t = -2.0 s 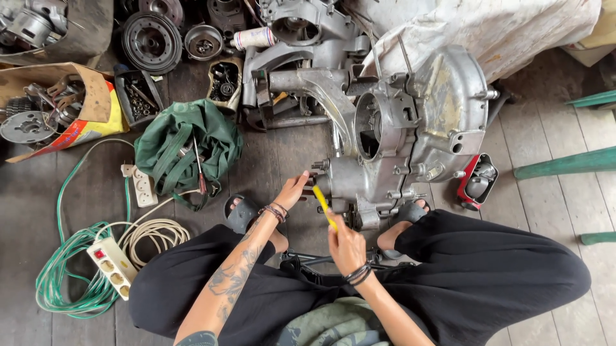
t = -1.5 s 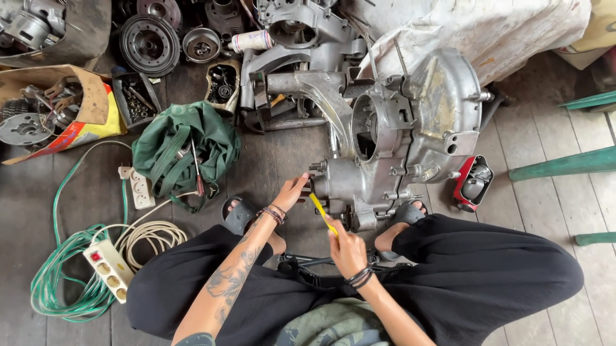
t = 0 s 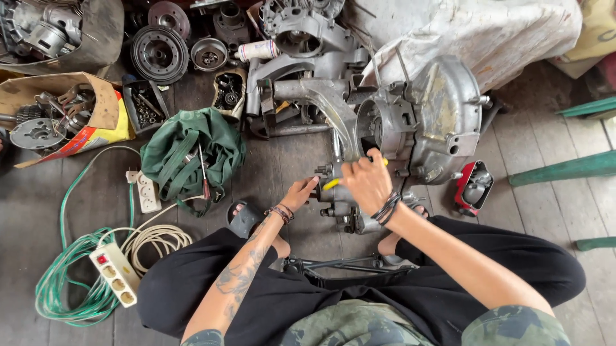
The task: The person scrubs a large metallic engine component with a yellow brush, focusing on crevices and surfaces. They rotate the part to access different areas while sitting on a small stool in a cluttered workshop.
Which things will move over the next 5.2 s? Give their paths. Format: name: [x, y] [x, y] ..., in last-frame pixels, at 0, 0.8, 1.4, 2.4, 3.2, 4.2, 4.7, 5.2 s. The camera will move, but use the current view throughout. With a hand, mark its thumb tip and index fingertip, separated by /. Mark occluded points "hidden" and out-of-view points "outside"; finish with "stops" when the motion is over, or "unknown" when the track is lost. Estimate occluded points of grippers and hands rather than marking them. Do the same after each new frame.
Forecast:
yellow-handled wire brush: [337, 182] [329, 195] [328, 197] [326, 205] [336, 194] [352, 212] [340, 196] [335, 191]
right hand: [340, 181]/[352, 171] [335, 195]/[339, 178] [336, 190]/[340, 177] [332, 224]/[330, 213] [348, 208]/[342, 202] [363, 219]/[364, 207] [342, 195]/[339, 192] [335, 187]/[334, 186]

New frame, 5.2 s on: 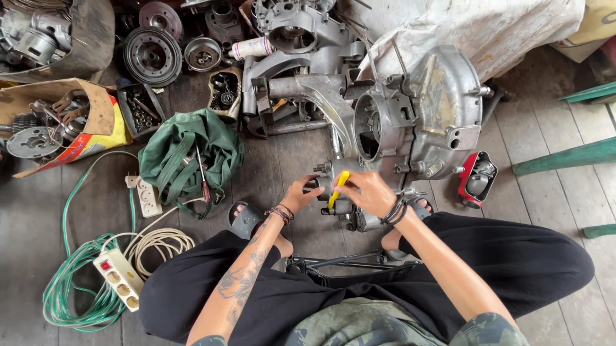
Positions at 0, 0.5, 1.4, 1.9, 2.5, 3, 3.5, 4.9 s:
yellow-handled wire brush: [338, 189] [331, 184] [332, 178] [328, 174] [332, 157] [344, 176] [354, 182] [303, 204]
left hand: [325, 184]/[318, 174] [317, 177]/[317, 176] [318, 179]/[319, 176] [317, 178]/[315, 178] [318, 175]/[312, 178] [325, 189]/[318, 176] [325, 202]/[315, 181] [300, 213]/[303, 208]
right hand: [338, 186]/[337, 184] [331, 182]/[330, 178] [331, 172]/[333, 169] [326, 163]/[326, 162] [328, 155]/[329, 150] [340, 178]/[344, 175] [347, 179]/[351, 182] [378, 235]/[372, 231]

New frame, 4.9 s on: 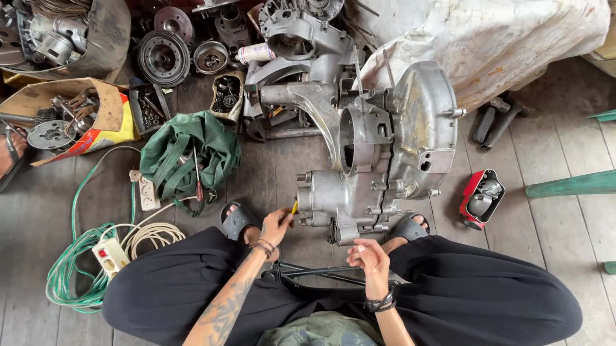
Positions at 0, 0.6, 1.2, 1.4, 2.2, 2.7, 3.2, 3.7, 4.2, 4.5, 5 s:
yellow-handled wire brush: [294, 209] [291, 203] [289, 197] [289, 204] [291, 208] [287, 207] [279, 185] [278, 191] [278, 189] [279, 194] [284, 200]
left hand: [290, 217]/[294, 212] [289, 206]/[293, 202] [289, 199]/[293, 195] [287, 208]/[289, 203] [294, 212]/[295, 210] [288, 211]/[291, 205] [283, 189]/[286, 184] [280, 196]/[283, 190] [280, 192]/[284, 187] [282, 197]/[287, 194] [282, 204]/[285, 202]

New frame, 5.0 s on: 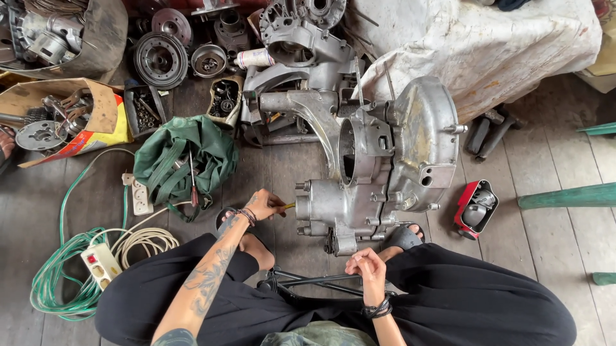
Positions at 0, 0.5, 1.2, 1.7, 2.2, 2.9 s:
yellow-handled wire brush: [283, 207] [284, 225] [290, 229] [282, 226] [276, 218] [287, 224]
left hand: [281, 210]/[284, 209] [278, 228]/[282, 229] [285, 234]/[290, 239] [276, 230]/[280, 235] [269, 224]/[273, 229] [280, 229]/[285, 233]

